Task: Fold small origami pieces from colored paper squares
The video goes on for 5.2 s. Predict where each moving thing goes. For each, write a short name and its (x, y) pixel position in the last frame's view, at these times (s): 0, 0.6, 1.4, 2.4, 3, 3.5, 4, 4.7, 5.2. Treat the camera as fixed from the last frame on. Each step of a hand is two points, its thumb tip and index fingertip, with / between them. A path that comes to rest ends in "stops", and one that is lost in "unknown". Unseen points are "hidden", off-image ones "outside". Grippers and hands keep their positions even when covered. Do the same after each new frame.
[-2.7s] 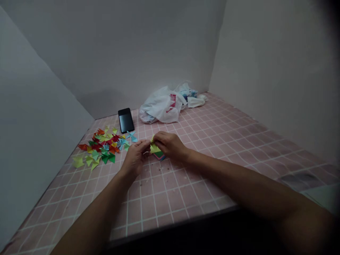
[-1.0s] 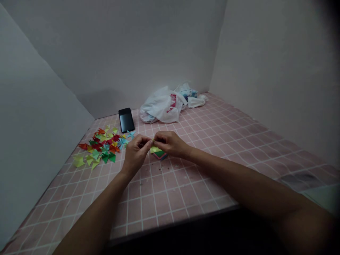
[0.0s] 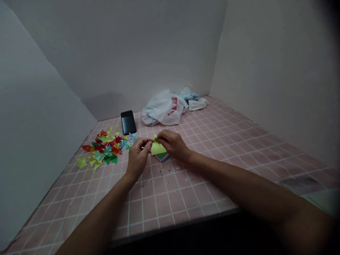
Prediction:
small yellow folded origami piece: (155, 140) (155, 143) (155, 143) (156, 143) (155, 144) (154, 143) (154, 143) (152, 145) (148, 156)
left hand: (152, 142)/(154, 143) (154, 142)/(154, 144) (154, 142)/(152, 142) (155, 146)/(154, 142) (155, 143)/(154, 145) (154, 145)/(151, 141) (159, 146)/(154, 142) (157, 148)/(153, 144) (145, 161)/(143, 158)
right hand: (158, 139)/(158, 142) (157, 141)/(156, 144) (158, 142)/(157, 144) (158, 141)/(156, 143) (157, 143)/(157, 145) (157, 142)/(156, 144) (156, 143)/(155, 145) (154, 145)/(154, 146) (148, 155)/(150, 158)

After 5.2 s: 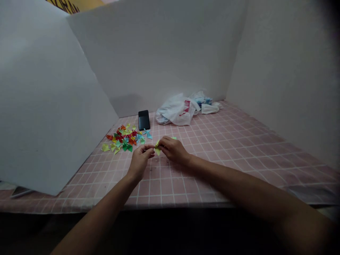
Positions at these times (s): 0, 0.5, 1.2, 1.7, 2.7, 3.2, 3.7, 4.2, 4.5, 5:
small yellow folded origami piece: (158, 147) (153, 152) (150, 149) (140, 128) (130, 126) (130, 126) hidden hidden hidden hidden
left hand: (155, 149)/(154, 148) (150, 151)/(149, 153) (148, 146)/(148, 150) (141, 139)/(141, 141) (147, 145)/(149, 148) (151, 148)/(151, 150) (153, 152)/(154, 154) (166, 151)/(168, 145) (163, 150)/(168, 147) (162, 143)/(164, 145)
right hand: (159, 146)/(159, 149) (155, 150)/(156, 153) (152, 146)/(153, 149) (141, 126)/(142, 128) (131, 120)/(131, 120) (167, 134)/(166, 132) (172, 151)/(169, 143) (172, 149)/(173, 147) (173, 151)/(171, 145) (174, 141)/(174, 145)

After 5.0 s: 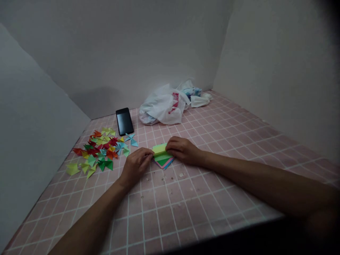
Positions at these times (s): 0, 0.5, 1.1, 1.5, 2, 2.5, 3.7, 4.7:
yellow paper square: (161, 150) (158, 156) (160, 156) (160, 158) (160, 153) (159, 155) stops
left hand: (151, 155)/(154, 156) (154, 155)/(151, 157) (153, 156)/(150, 156) (149, 159)/(149, 158) (151, 157)/(152, 158) (155, 158)/(155, 162) (157, 159)/(154, 167) (157, 160)/(154, 168)
right hand: (167, 150)/(167, 154) (165, 153)/(167, 153) (165, 155)/(165, 151) (168, 156)/(166, 154) (166, 153)/(166, 152) (163, 155)/(168, 158) (162, 156)/(169, 160) (163, 159)/(168, 161)

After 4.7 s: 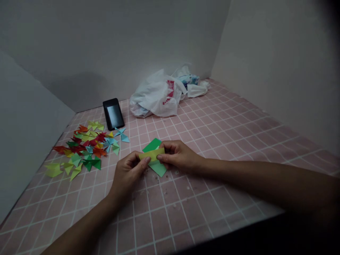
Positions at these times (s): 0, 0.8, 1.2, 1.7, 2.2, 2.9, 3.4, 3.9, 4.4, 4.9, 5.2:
yellow paper square: (152, 155) (152, 156) (151, 160) (153, 160) (148, 156) (152, 162) (153, 164) (153, 162) (155, 161) (154, 157) (157, 160)
left hand: (149, 158)/(146, 167) (150, 158)/(146, 166) (151, 160)/(149, 167) (151, 161)/(149, 169) (147, 157)/(144, 167) (151, 159)/(150, 164) (153, 161)/(151, 170) (153, 161)/(149, 168) (155, 162)/(150, 171) (144, 155)/(147, 156) (149, 160)/(149, 162)
right hand: (155, 157)/(162, 158) (154, 158)/(162, 159) (155, 163)/(164, 163) (153, 166)/(159, 163) (155, 157)/(163, 157) (154, 155)/(160, 158) (154, 158)/(159, 161) (153, 159)/(162, 161) (153, 158)/(159, 163) (153, 151)/(162, 162) (150, 158)/(165, 165)

